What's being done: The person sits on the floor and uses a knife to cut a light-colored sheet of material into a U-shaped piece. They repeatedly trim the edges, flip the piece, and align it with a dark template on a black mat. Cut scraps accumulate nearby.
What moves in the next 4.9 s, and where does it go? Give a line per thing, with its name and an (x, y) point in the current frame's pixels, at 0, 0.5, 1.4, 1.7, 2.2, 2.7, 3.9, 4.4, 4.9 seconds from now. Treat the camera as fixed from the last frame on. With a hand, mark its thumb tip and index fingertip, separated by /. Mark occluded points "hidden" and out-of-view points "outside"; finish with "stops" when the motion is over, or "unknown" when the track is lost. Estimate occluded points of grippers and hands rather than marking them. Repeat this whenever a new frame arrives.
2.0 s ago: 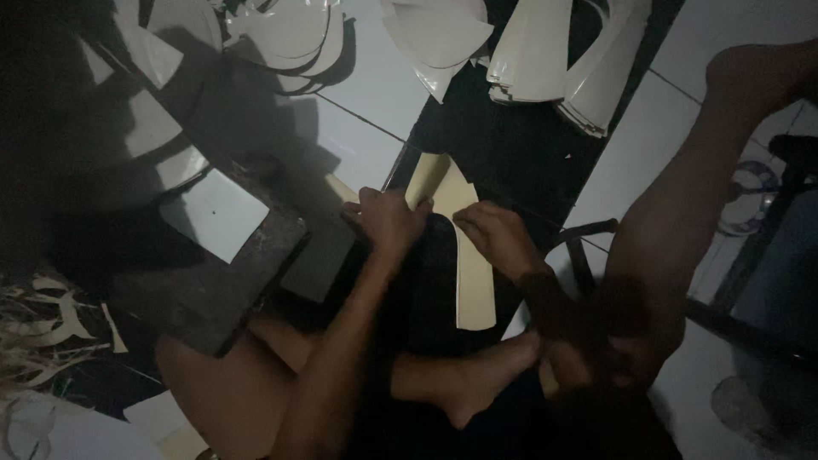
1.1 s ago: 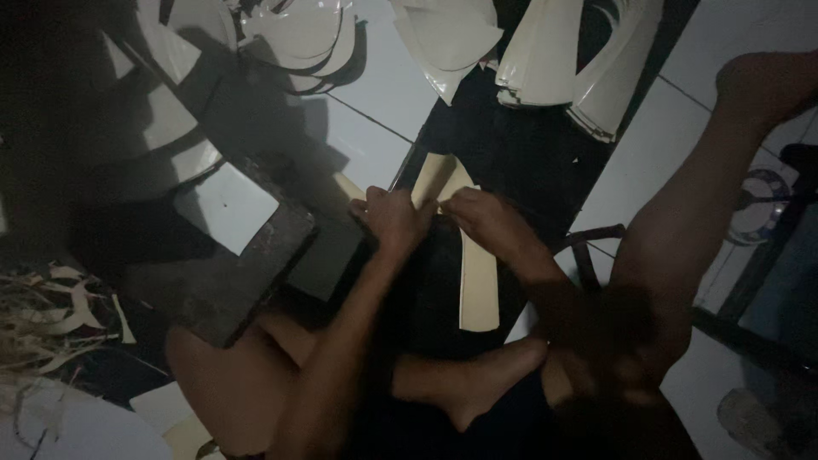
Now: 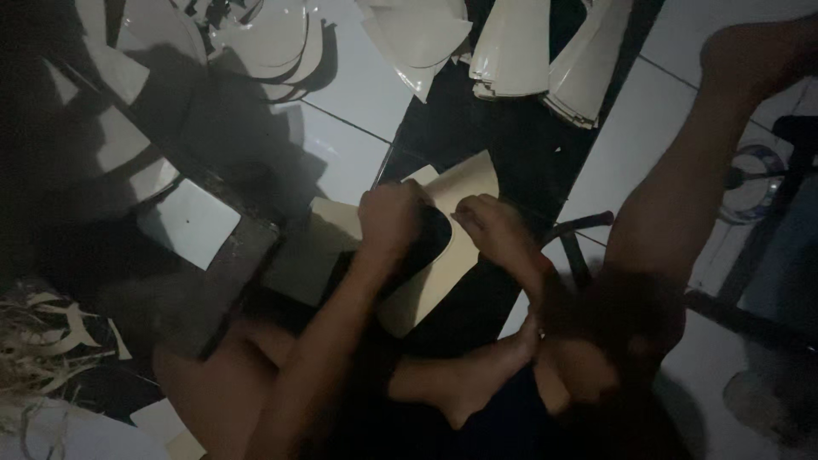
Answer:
U-shaped shoe upper with tan backing: (458, 198) (462, 191) (457, 199) (454, 222) (472, 248) (475, 263) (462, 259) (464, 244) (464, 232)
left hand: (420, 204)/(421, 201) (402, 204)/(397, 197) (395, 216)/(378, 209) (388, 223)/(383, 217) (408, 206)/(400, 210) (402, 204)/(394, 194) (360, 195)/(351, 179) (349, 200)/(334, 180) (326, 201)/(318, 189)
right hand: (456, 216)/(459, 212) (430, 200)/(429, 193) (409, 202)/(405, 199) (437, 190)/(444, 172) (463, 224)/(466, 215) (434, 217)/(429, 212) (407, 216)/(397, 216) (382, 207)/(369, 206) (371, 207)/(364, 208)

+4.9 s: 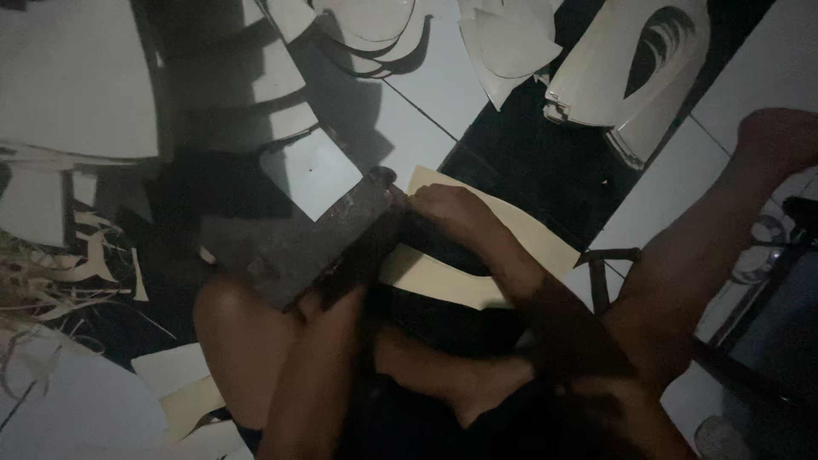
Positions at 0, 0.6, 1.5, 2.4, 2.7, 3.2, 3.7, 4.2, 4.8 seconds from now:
U-shaped shoe upper with tan backing: (518, 249) (520, 267) (528, 240) (487, 156) (487, 159) (476, 151) (479, 150) (477, 148) (481, 155)
small dark hammer: (598, 272) (598, 272) (612, 295) (547, 278) (512, 281) (524, 209) (528, 223) (525, 184) (493, 297)
left hand: (389, 193)/(384, 180) (440, 237)/(449, 200) (432, 219)/(421, 203) (418, 251)/(413, 249) (465, 266)/(452, 244) (472, 269)/(453, 238) (473, 267)/(461, 232) (473, 265)/(457, 229) (460, 258)/(460, 236)
right hand: (426, 208)/(418, 207) (454, 246)/(454, 216) (606, 323)/(615, 281) (533, 276)/(533, 259) (491, 275)/(489, 263) (503, 198)/(504, 190) (506, 213)/(506, 203) (505, 186)/(506, 179) (480, 292)/(479, 280)

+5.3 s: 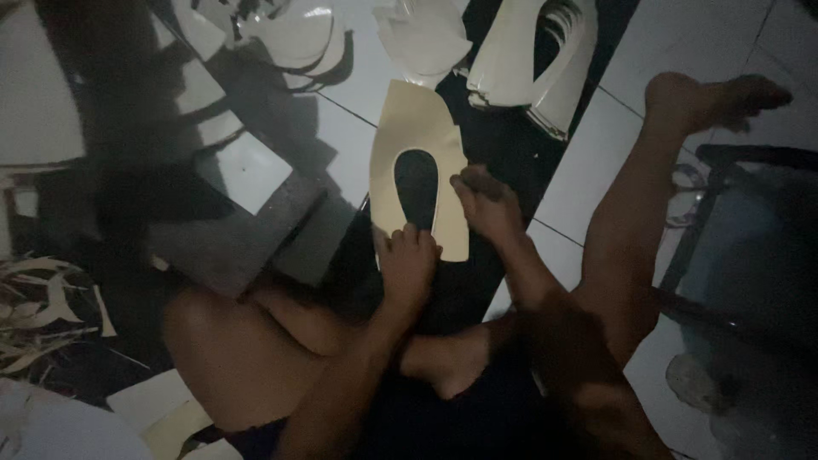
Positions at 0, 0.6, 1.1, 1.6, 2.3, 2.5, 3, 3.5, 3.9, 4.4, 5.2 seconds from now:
U-shaped shoe upper with tan backing: (415, 137) (430, 142) (476, 198) (456, 181) (468, 191) (468, 199) (459, 219) (454, 224) (455, 232) (438, 269) (438, 266)
small dark hammer: (483, 187) (494, 247) (489, 255) (482, 187) (506, 228) (509, 239) (476, 252) (474, 229) (472, 194) (506, 223) (513, 185)
left hand: (438, 249)/(423, 240) (443, 255)/(431, 249) (447, 239)/(438, 232) (453, 246)/(451, 234) (471, 247)/(455, 222) (463, 244)/(451, 230) (442, 245)/(441, 222) (445, 232)/(438, 225) (447, 228)/(440, 218) (418, 263)/(418, 247) (461, 253)/(447, 233)
right hand: (456, 185)/(457, 180) (484, 248)/(484, 234) (478, 247)/(477, 236) (465, 186)/(462, 178) (485, 221)/(486, 213) (496, 236)/(488, 226) (458, 246)/(455, 236) (456, 223)/(456, 208) (446, 191)/(440, 181) (483, 221)/(485, 213) (490, 176)/(494, 175)

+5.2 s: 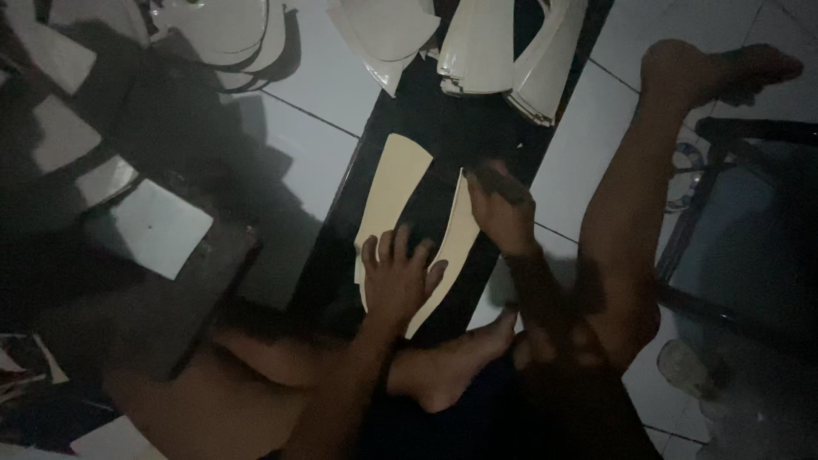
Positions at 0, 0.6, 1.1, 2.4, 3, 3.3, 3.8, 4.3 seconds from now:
U-shaped shoe upper with tan backing: (415, 284) (442, 335) (474, 359) (602, 205) outside outside (635, 83) (635, 83)
small dark hammer: (498, 183) (497, 245) (498, 287) hidden (544, 275) stops
left hand: (442, 264)/(425, 243) (443, 286)/(433, 252) (424, 320)/(423, 281) (308, 269)/(308, 250) (311, 313)/(297, 286) (68, 282)/outside outside unknown
right hand: (470, 178)/(476, 177) (475, 238)/(469, 221) (482, 291)/(481, 272) (534, 240)/(544, 209) (538, 79)/(565, 56) (553, 88)/(575, 62) (474, 230)/(480, 206) (488, 259)/(487, 247)

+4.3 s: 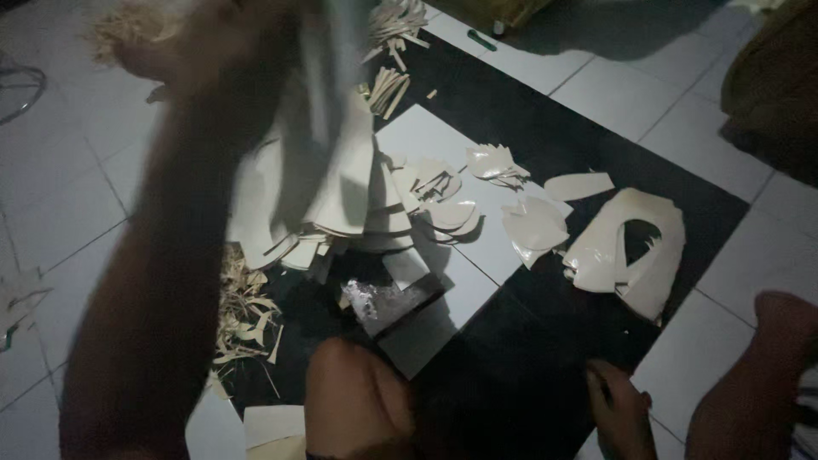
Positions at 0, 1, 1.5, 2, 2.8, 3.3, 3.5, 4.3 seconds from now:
small dark hammer: (646, 394) (646, 394) (646, 394) (646, 394) (629, 352) (635, 333) (611, 322) (635, 352)
U-shaped shoe upper with cream backing: (359, 170) (487, 283) (479, 289) (478, 288) (486, 297) stops
right hand: (592, 370)/(594, 365) (573, 347)/(575, 330) (568, 342)/(564, 333) (572, 347)/(562, 337) (625, 378)/(634, 374) (616, 348)/(616, 352) (601, 348)/(606, 342) (690, 317)/(702, 322)

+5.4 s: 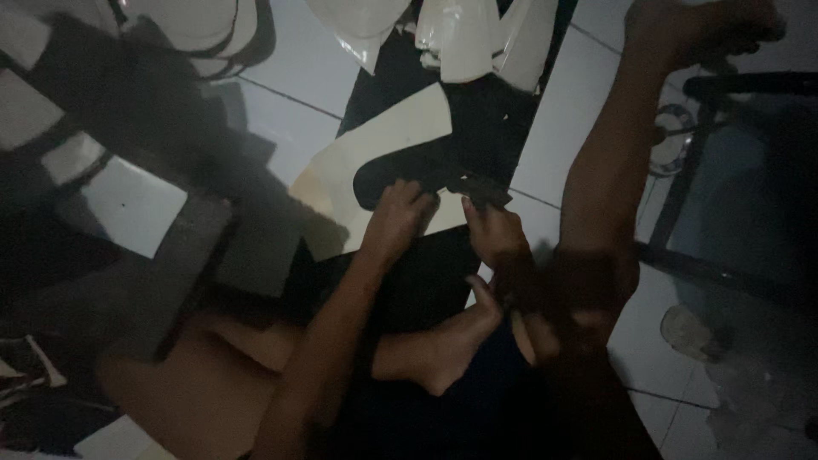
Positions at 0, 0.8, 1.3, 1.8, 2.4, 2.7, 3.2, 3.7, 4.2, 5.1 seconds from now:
small dark hammer: (481, 192) (479, 198) (462, 203) (494, 199) (484, 207) (479, 211) (474, 214) (470, 215) (472, 215) (460, 223)
U-shaped shoe upper with cream backing: (341, 194) (347, 195) (348, 190) (366, 202) (367, 201) (369, 200) (365, 201) (360, 200) (361, 200) (359, 194)
left hand: (427, 210)/(434, 201) (422, 210)/(428, 200) (422, 208)/(422, 201) (441, 212)/(445, 200) (435, 218)/(443, 202) (440, 215)/(432, 208) (429, 219)/(434, 212) (418, 226)/(425, 212) (420, 225)/(425, 214) (413, 226)/(420, 213)
right hand: (651, 22)/(696, 21) (680, 4)/outside (471, 172)/(484, 173) (478, 205)/(478, 203) (468, 212)/(470, 203) (467, 225)/(475, 230) (461, 222)/(464, 212) (457, 223)/(454, 212) (454, 218)/(455, 201) (447, 224)/(442, 200)

